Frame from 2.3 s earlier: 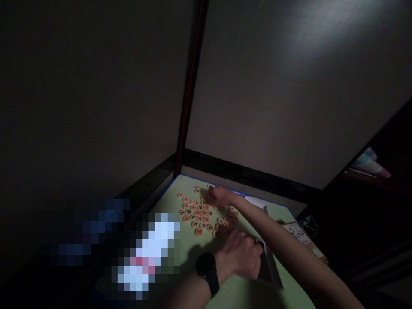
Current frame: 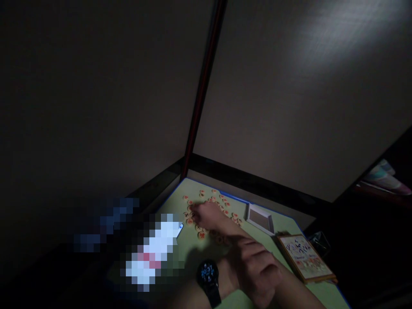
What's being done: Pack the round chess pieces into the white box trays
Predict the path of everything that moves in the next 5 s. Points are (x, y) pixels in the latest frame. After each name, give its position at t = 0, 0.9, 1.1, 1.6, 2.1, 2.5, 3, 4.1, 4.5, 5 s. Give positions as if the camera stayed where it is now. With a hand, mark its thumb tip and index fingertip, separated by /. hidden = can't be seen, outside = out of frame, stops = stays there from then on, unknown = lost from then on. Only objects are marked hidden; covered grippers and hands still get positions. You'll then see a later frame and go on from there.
round wooden chess piece: hidden hidden (259, 229) (276, 241) (264, 271) (265, 282) (263, 283) (256, 279) stops
round wooden chess piece: hidden hidden (246, 220) (252, 226) (247, 225) (245, 226) (246, 225) (256, 236) (265, 254) (254, 269)
right hand: (202, 241)/(196, 241) (235, 215)/(236, 212) (257, 231)/(256, 225) (274, 242)/(269, 241) (268, 283)/(261, 278) (272, 286)/(259, 281) (269, 291)/(261, 284) (263, 236)/(260, 235) (262, 254)/(264, 256) (258, 282)/(254, 267)

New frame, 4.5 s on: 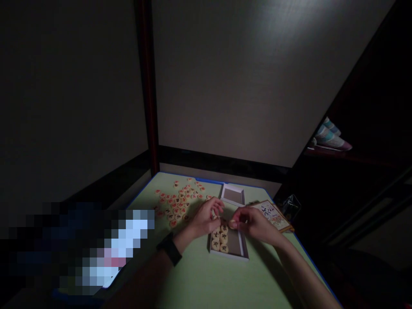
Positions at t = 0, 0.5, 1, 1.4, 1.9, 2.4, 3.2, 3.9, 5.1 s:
round wooden chess piece: (232, 224) (225, 240) (226, 235) (228, 230) hidden hidden hidden hidden hidden
left hand: (220, 222)/(224, 210) (212, 214)/(215, 213) (212, 213)/(216, 214) (213, 213)/(216, 213) (216, 211)/(219, 211) (156, 215)/(153, 211) (161, 202)/(164, 200) (175, 190)/(179, 188) (171, 188)/(174, 192)
right hand: (228, 225)/(233, 226) (228, 250)/(225, 238) (231, 246)/(228, 237) (234, 241)/(228, 236) (230, 239)/(231, 233) (235, 216)/(233, 216) (236, 216)/(233, 216) (239, 215)/(235, 214) (231, 214)/(230, 219)

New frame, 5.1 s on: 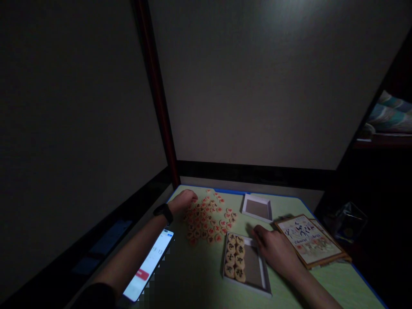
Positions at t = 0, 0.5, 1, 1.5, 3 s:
left hand: (191, 201)/(194, 204) (203, 190)/(208, 189) (201, 194)/(201, 199) (224, 197)/(225, 198) (191, 197)/(193, 201)

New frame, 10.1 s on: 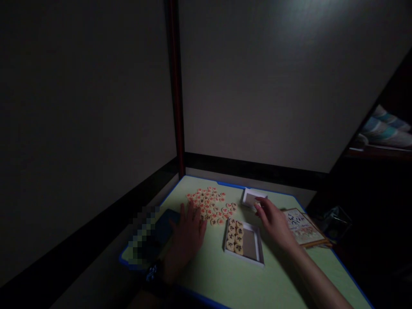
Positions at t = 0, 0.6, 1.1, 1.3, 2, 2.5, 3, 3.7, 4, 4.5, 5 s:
handful of round wooden chess pieces: (257, 205) (255, 213) (254, 213) (244, 214) (247, 213) (248, 213) (250, 215) (250, 226) (247, 228) stops
round chess piece with red character: hidden (248, 208) (236, 206) hidden hidden hidden hidden hidden hidden hidden hidden
left hand: (201, 222)/(201, 210) (250, 207)/(250, 204) (238, 196)/(236, 208) (242, 201)/(242, 214) (245, 205)/(244, 213) (245, 205)/(245, 214) (236, 194)/(237, 209) (236, 206)/(233, 214) (236, 207)/(233, 215) stops
right hand: (257, 206)/(254, 201) (249, 212)/(247, 205) (251, 213)/(247, 206) (244, 218)/(240, 209) (245, 215)/(245, 207) (249, 215)/(245, 207) (250, 219)/(246, 215) (253, 230)/(249, 230) (252, 232)/(246, 229) (249, 231)/(244, 229) (248, 228)/(246, 232)

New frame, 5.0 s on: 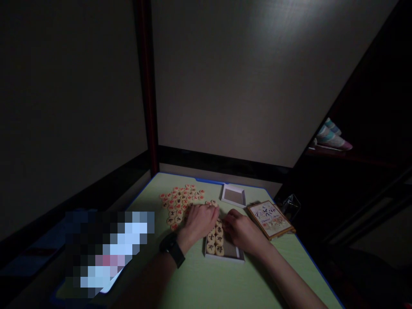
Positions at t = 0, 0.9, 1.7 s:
left hand: (217, 208)/(213, 216) (223, 232)/(221, 222) (213, 213)/(217, 213)
right hand: (227, 225)/(225, 229) (230, 228)/(222, 223) (231, 244)/(229, 240)

